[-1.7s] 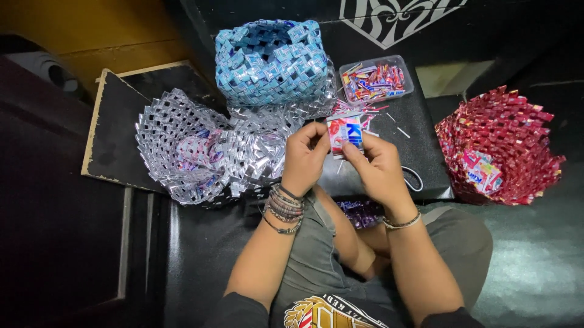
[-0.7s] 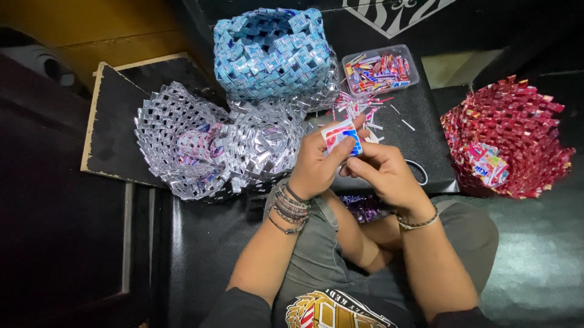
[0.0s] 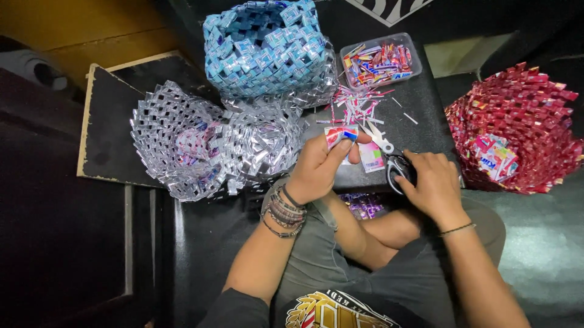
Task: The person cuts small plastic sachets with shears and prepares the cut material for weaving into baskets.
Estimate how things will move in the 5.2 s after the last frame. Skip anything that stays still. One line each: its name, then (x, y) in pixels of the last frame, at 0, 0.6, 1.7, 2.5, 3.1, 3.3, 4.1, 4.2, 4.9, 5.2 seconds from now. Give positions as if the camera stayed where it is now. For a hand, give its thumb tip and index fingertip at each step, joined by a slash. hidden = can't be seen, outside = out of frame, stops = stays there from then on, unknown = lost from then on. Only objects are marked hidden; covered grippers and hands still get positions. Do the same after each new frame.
small printed foil sachet: (341, 138) (349, 153) (352, 165) (356, 168) (351, 163) (350, 160) (356, 146) (357, 145) (363, 148) (354, 147)
black and white handled shears: (391, 155) (395, 159) (406, 172) (402, 171) (415, 162) (403, 152) (428, 156) stops
left hand: (349, 138)/(367, 141) (361, 155)/(377, 150) (362, 167)/(372, 172) (365, 171)/(374, 175) (362, 165)/(372, 169) (359, 165)/(371, 166) (344, 153)/(360, 152) (338, 152)/(362, 123) (374, 183)/(384, 137) (358, 142)/(378, 146)
right hand: (400, 182)/(406, 154) (405, 183)/(403, 151) (416, 201)/(402, 170) (409, 198)/(395, 168) (414, 180)/(409, 155) (411, 175)/(419, 150) (370, 138)/(368, 131) (370, 141)/(371, 128) (386, 153)/(396, 142) (366, 168)/(374, 144)

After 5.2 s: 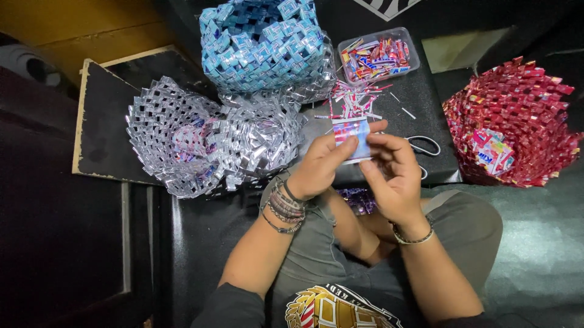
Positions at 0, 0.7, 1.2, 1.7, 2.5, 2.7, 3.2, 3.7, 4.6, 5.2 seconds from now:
small printed foil sachet: (351, 140) (350, 135) (353, 139) (353, 145) (347, 143) (348, 141) (344, 142) (347, 150) (354, 153) (355, 153)
black and white handled shears: (416, 149) (397, 147) (390, 144) (396, 157) (394, 173) (394, 172) (413, 169) (405, 171) stops
left hand: (356, 135)/(375, 139) (361, 142)/(376, 138) (360, 149)/(381, 147) (359, 158)/(373, 159) (358, 154)/(368, 159) (359, 153)/(367, 160) (353, 147)/(365, 155) (360, 161)/(367, 168) stops
right hand: (363, 161)/(372, 137) (406, 157)/(411, 143) (405, 168)/(407, 142) (410, 175)/(407, 157) (398, 189)/(399, 170) (400, 190)/(393, 168) (411, 198)/(405, 156) (411, 211)/(398, 163) (412, 209)/(398, 164) (413, 203)/(399, 166)

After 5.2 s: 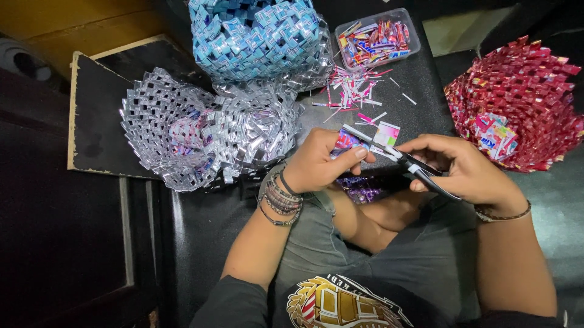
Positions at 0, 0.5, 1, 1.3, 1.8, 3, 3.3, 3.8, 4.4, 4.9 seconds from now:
small printed foil sachet: (352, 142) (356, 143) (351, 140) (342, 131) (334, 118) (340, 107) (327, 121) (342, 105) (337, 122) (339, 141)
black and white handled shears: (404, 161) (404, 162) (413, 152) (398, 123) (415, 115) stops
left hand: (361, 154)/(368, 160) (366, 157)/(372, 162) (361, 150)/(370, 155) (360, 141)/(365, 144) (356, 142)/(358, 107) (336, 121)/(322, 93) (326, 113)/(320, 102) (338, 117)/(336, 114) (328, 113)/(332, 109) (327, 130)/(330, 145)
right hand: (413, 192)/(399, 155) (413, 193)/(398, 155) (412, 171)/(402, 137) (401, 147)/(411, 122) (373, 125)/(374, 107) (363, 102)/(370, 80) (345, 118)/(336, 92) (344, 101)/(360, 82) (345, 127)/(344, 138) (348, 138)/(348, 124)

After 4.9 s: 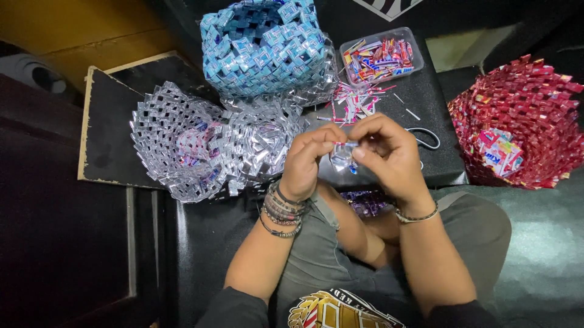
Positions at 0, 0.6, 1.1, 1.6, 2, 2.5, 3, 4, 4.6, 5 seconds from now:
small printed foil sachet: (343, 156) (353, 161) (355, 176) (367, 162) (359, 170) (372, 169) (368, 166) (363, 169) (363, 166) (357, 157)
left hand: (331, 145)/(334, 159) (349, 143)/(355, 156) (354, 152)/(349, 176) (351, 143)/(362, 157) (348, 150)/(357, 160) (360, 160)/(363, 158) (358, 148)/(361, 151) (345, 162)/(349, 168) (353, 161)/(358, 166) (352, 148)/(356, 141)
right hand: (352, 153)/(352, 139) (359, 152)/(366, 119) (373, 165)/(365, 121) (386, 147)/(376, 113) (375, 177)/(363, 127) (384, 165)/(376, 118) (380, 160)/(369, 115) (383, 161)/(360, 111) (383, 156)/(379, 83) (372, 161)/(387, 90)

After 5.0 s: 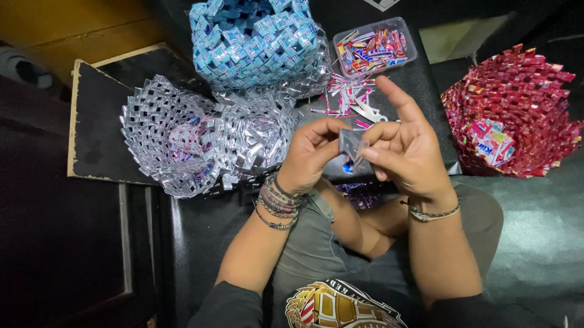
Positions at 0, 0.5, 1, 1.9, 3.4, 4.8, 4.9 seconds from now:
small printed foil sachet: (352, 149) (343, 156) (359, 118) (334, 115) (336, 130) (363, 132) (363, 131)
left hand: (347, 140)/(351, 133) (336, 137)/(332, 114) (340, 131)/(339, 123) (324, 118)/(329, 137) (342, 122)/(341, 122) (350, 131)/(349, 121) (348, 130)/(350, 120)
right hand: (368, 152)/(383, 80) (369, 159)/(368, 86) (383, 120)/(399, 76) (378, 119)/(389, 62) (340, 136)/(352, 79) (371, 124)/(371, 118) (374, 125)/(370, 118)

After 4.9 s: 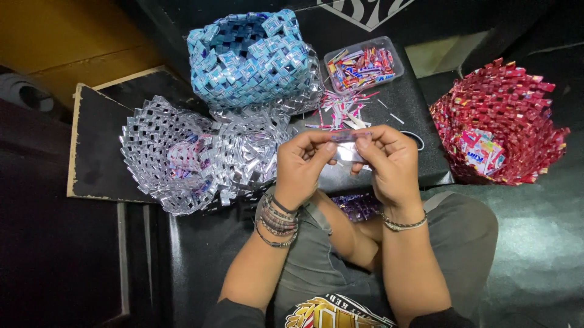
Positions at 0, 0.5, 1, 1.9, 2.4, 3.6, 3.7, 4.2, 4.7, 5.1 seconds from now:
small printed foil sachet: (349, 146) (345, 144) (342, 152) (343, 147) (339, 147) (332, 144) (331, 145) (334, 144) (337, 143) (334, 139)
left hand: (335, 145)/(336, 135) (332, 145)/(331, 137) (322, 146)/(327, 140) (338, 146)/(336, 136) (337, 146)/(335, 139) (319, 134)/(325, 144) (312, 136)/(321, 147) (324, 136)/(328, 140) stops
right hand: (358, 139)/(355, 133) (342, 151)/(343, 138) (357, 147)/(349, 139) (349, 140)/(348, 142) (353, 131)/(349, 145) (339, 132)/(336, 144) (340, 130)/(337, 142) (349, 125)/(341, 143) (363, 124)/(346, 148) (338, 137)/(336, 146)

